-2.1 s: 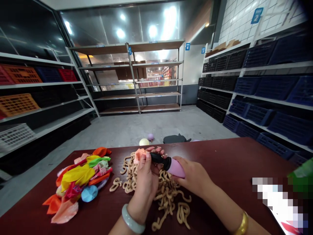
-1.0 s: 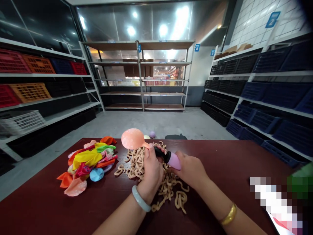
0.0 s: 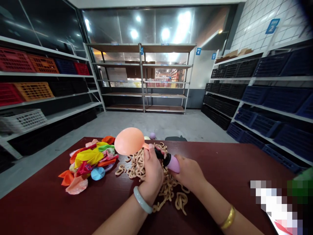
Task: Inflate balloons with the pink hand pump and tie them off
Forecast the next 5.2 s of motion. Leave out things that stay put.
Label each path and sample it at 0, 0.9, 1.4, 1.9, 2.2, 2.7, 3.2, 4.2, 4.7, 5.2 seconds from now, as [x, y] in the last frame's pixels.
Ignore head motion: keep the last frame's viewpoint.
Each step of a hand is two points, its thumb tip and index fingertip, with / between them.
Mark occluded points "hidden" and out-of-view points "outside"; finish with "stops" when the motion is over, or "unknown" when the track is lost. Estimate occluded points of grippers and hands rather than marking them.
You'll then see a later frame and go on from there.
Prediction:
peach balloon: [130, 141] [121, 141] [127, 137] [130, 144] [132, 148] [96, 143] [121, 143] [122, 143] [92, 140] [124, 142]
pink hand pump: [174, 164] [179, 161] [176, 159] [179, 156] [176, 158] [178, 159] [173, 163] stops
left hand: [153, 144]/[154, 148] [146, 142]/[145, 145] [150, 140]/[150, 142] unknown
right hand: [172, 169]/[175, 163] [177, 166]/[182, 160] [172, 164]/[178, 155] [177, 162]/[182, 153] [173, 165]/[178, 156] [176, 164]/[180, 157] [170, 167]/[174, 161] [170, 167]/[174, 162] [174, 166]/[179, 161] [172, 166]/[177, 162]

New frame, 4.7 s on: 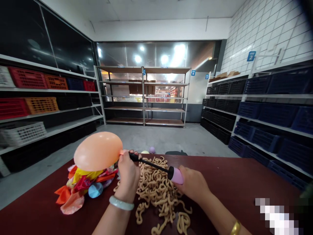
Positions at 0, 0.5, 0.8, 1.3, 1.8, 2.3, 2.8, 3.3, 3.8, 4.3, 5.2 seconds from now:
peach balloon: [98, 151] [128, 154] [121, 156] [104, 155] [122, 155] [103, 153] [125, 150] [101, 152] [124, 148] [97, 146] [105, 150]
left hand: [132, 149]/[128, 152] [154, 157]/[153, 160] [151, 155]/[150, 158] [138, 150]/[135, 154] [157, 156]/[156, 160] [132, 149]/[131, 151] [158, 158]/[158, 162] [133, 147]/[131, 151] [159, 157]/[159, 161] [135, 148]/[132, 151] [141, 150]/[140, 153]

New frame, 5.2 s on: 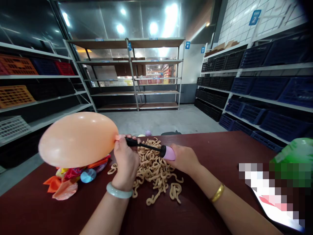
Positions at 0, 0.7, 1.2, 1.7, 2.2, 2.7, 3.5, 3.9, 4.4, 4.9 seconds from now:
peach balloon: [79, 140] [107, 133] [66, 141] [106, 138] [71, 139] [107, 141] [68, 145] [110, 136] [107, 139] [111, 128]
left hand: [127, 134]/[126, 137] [148, 139]/[148, 143] [119, 134]/[117, 136] [147, 140]/[146, 143] [123, 134]/[120, 137] [145, 139]/[143, 142] [117, 133]/[117, 136] [147, 139]/[146, 142] [146, 140]/[146, 142] [144, 139]/[145, 140]
right hand: [166, 159]/[172, 152] [164, 161]/[171, 155] [168, 158]/[174, 151] [165, 161]/[170, 155] [166, 160]/[172, 154] [167, 160]/[172, 155] [167, 160]/[173, 153] [164, 162]/[171, 154] [166, 163]/[160, 145] [167, 164]/[160, 148]

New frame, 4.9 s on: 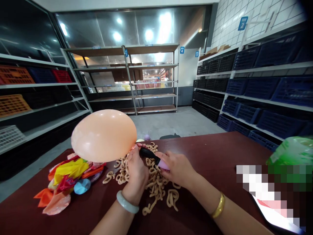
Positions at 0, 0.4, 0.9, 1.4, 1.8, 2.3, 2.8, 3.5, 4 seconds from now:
peach balloon: [104, 136] [78, 136] [102, 128] [133, 129] [146, 132] [133, 136] [139, 132] [36, 137] [64, 137]
pink hand pump: [164, 164] [167, 165] [187, 156] [199, 160] stops
left hand: [138, 145]/[140, 146] [126, 142]/[127, 145] [128, 141]/[129, 144] [155, 149]/[157, 148] [165, 155]/[168, 153] [160, 151]/[162, 148] [159, 152]/[161, 149] [90, 141]/[97, 143] [93, 142]/[101, 144]
right hand: [163, 170]/[156, 154] [165, 170]/[159, 154] [186, 159]/[182, 149] [162, 159]/[160, 158] [163, 154]/[162, 161] [164, 154]/[161, 158] [164, 154]/[165, 160] [132, 164]/[128, 165] [126, 150]/[128, 150]

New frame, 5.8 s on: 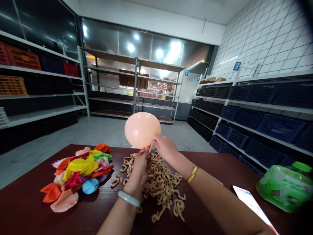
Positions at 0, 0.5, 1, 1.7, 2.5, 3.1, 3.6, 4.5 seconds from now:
peach balloon: [143, 130] [151, 131] [180, 137] [160, 127] [162, 131] [165, 133] [163, 130] [163, 129]
tan string piece: [151, 146] [149, 160] [151, 154] [151, 153] [164, 158] [164, 159] [164, 156] [164, 155]
left hand: [151, 146]/[151, 148] [152, 151]/[149, 153] [158, 153]/[155, 154] [156, 150]/[153, 154] [163, 155]/[165, 157] [162, 157]/[163, 158] [164, 155]/[167, 156] [164, 155]/[166, 156]
right hand: [153, 141]/[154, 143] [142, 154]/[143, 160] [148, 150]/[144, 153] [158, 151]/[155, 152] [167, 158]/[165, 156] [165, 158]/[164, 158] [168, 156]/[167, 157] [168, 155]/[167, 156]

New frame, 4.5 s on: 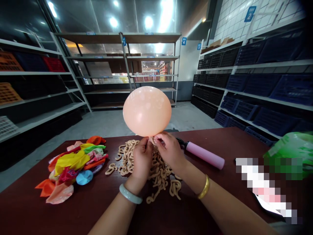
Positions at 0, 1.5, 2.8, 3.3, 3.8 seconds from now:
peach balloon: [147, 111] [145, 118] [145, 111] [143, 116] [141, 118]
tan string piece: [152, 140] [154, 142] [156, 143] [164, 142] [156, 143]
left hand: [151, 140]/[155, 140] [154, 141]/[157, 144] [154, 140]/[157, 143] [161, 141]/[161, 150] [154, 140]/[157, 140]
right hand: [156, 140]/[154, 141] [154, 141]/[156, 140] [157, 136]/[158, 138] [164, 132]/[167, 134] [154, 138]/[155, 139]

